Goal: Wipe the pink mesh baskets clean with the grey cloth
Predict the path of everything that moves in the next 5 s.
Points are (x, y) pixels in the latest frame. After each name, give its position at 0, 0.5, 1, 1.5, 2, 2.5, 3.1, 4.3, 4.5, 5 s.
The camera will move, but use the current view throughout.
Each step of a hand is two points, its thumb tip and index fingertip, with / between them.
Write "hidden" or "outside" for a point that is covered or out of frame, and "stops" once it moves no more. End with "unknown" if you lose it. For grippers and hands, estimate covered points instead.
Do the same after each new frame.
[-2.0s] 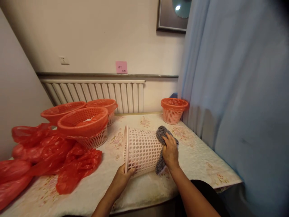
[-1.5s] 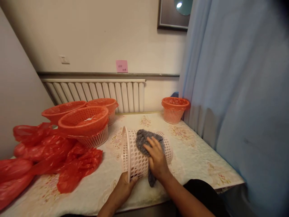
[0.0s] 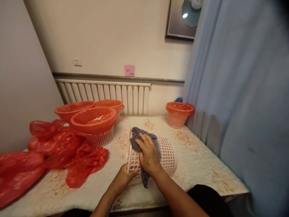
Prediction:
pale pink mesh basket: (151, 157) (148, 156) (145, 152) (142, 152) (142, 153) (143, 150) (142, 150) (141, 151) stops
grey cloth: (144, 147) (144, 146) (143, 141) (136, 144) (138, 156) (137, 156) (166, 153) (137, 154) (138, 150) (155, 153)
left hand: (140, 170)/(141, 163) (138, 176)/(141, 170) (135, 174)/(139, 171) (131, 171)/(136, 167) (132, 171)/(136, 167) (133, 172)/(137, 171) (132, 170)/(136, 169) (131, 174)/(134, 171) (131, 175)/(134, 174) (131, 172)/(133, 173)
right hand: (145, 153)/(136, 140) (144, 152)/(135, 140) (144, 146)/(135, 135) (136, 150)/(128, 139) (134, 170)/(128, 159) (138, 170)/(132, 152) (172, 155)/(168, 141) (139, 164)/(131, 149) (139, 158)/(131, 145) (160, 159)/(153, 145)

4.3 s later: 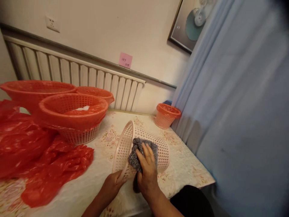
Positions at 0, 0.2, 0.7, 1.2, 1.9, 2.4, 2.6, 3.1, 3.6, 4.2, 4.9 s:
grey cloth: (142, 155) (144, 151) (157, 154) (151, 148) (141, 146) (139, 161) (143, 157) (163, 154) (138, 150) (139, 145) (146, 153)
left hand: (129, 178)/(131, 175) (129, 179)/(132, 178) (129, 176)/(130, 176) (128, 176)/(130, 174) (127, 176)/(126, 180) (127, 178)/(128, 180) (126, 176)/(128, 177) (127, 176)/(128, 175) (126, 176)/(129, 174) (125, 175)/(126, 177) (125, 173)/(127, 174)
right hand: (144, 167)/(137, 150) (145, 160)/(137, 145) (161, 159)/(155, 145) (155, 151)/(149, 136) (144, 153)/(136, 137) (139, 173)/(133, 159) (147, 166)/(140, 153) (167, 155)/(166, 143) (141, 161)/(133, 143) (143, 154)/(135, 137) (151, 161)/(145, 148)

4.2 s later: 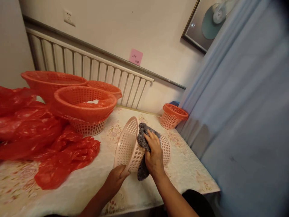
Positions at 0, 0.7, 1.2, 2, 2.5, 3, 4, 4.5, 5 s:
grey cloth: (147, 143) (153, 152) (161, 149) (146, 143) (145, 155) (164, 155) (156, 144) (146, 143) (146, 151)
right hand: (150, 152)/(144, 135) (157, 160)/(152, 147) (166, 151)/(163, 139) (151, 150)/(145, 134) (150, 166)/(143, 152) (168, 161)/(166, 147) (160, 148)/(155, 134) (151, 151)/(145, 135) (148, 163)/(143, 145)

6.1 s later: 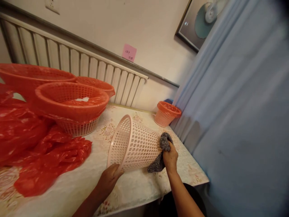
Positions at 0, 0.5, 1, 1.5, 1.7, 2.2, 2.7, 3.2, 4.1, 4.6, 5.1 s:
grey cloth: (163, 149) (144, 141) (154, 139) (140, 139) (140, 137) (137, 149) (148, 150) (156, 145) (139, 139) (132, 172) (135, 150)
left hand: (123, 169)/(123, 172) (123, 169)/(123, 171) (124, 170)/(123, 174) (124, 172)/(123, 172) (123, 171)/(123, 173) (124, 173)/(124, 176) (123, 171)/(125, 170) (124, 171)/(124, 173) (124, 175)/(119, 182) (122, 173)/(124, 180) (123, 174)/(123, 175)
right hand: (166, 149)/(165, 140) (149, 140)/(144, 131) (158, 135)/(154, 128) (144, 142)/(139, 129) (145, 139)/(139, 127) (141, 156)/(136, 144) (155, 152)/(151, 141) (161, 146)/(158, 136) (144, 142)/(138, 130) (135, 184)/(128, 177) (141, 151)/(137, 140)

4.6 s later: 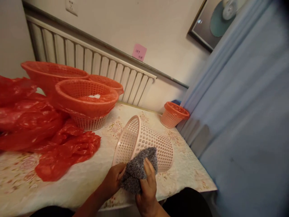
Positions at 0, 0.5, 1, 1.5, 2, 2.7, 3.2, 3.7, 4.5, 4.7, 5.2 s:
grey cloth: (139, 169) (144, 148) (176, 152) (146, 141) (146, 144) (140, 163) (160, 147) (160, 141) (146, 140) (145, 139) (141, 162)
left hand: (130, 169)/(131, 176) (130, 170)/(130, 171) (131, 170)/(129, 174) (130, 171)/(129, 173) (127, 168)/(126, 169) (130, 169)/(127, 175) (129, 167)/(127, 172) (130, 168)/(129, 171) (128, 167)/(126, 171) (129, 169)/(127, 175) (129, 169)/(127, 174)
right hand: (142, 182)/(135, 173) (149, 150)/(145, 139) (178, 150)/(176, 144) (152, 145)/(146, 133) (151, 147)/(146, 136) (142, 174)/(140, 160) (166, 148)/(162, 140) (164, 139)/(160, 131) (151, 142)/(146, 132) (150, 142)/(145, 132) (144, 168)/(139, 162)

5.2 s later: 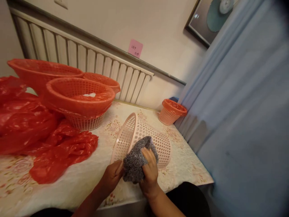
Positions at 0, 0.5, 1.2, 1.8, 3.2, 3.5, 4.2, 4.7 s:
pale pink mesh basket: (140, 145) (139, 144) (140, 143) (139, 146) (144, 145) (145, 148) stops
grey cloth: (139, 160) (172, 151) (141, 147) (137, 153) (142, 156) (162, 158) (170, 150) (167, 142)
left hand: (127, 167)/(126, 173) (129, 167)/(127, 172) (128, 168)/(128, 167) (126, 168)/(126, 172) (128, 172)/(129, 170) (130, 176)/(130, 170) (142, 176)/(138, 170) (144, 174)/(141, 167)
right hand: (143, 166)/(137, 161) (175, 148)/(173, 143) (142, 154)/(141, 142) (139, 161)/(135, 150) (145, 160)/(144, 147) (164, 161)/(163, 150) (174, 149)/(169, 143) (171, 140)/(167, 135)

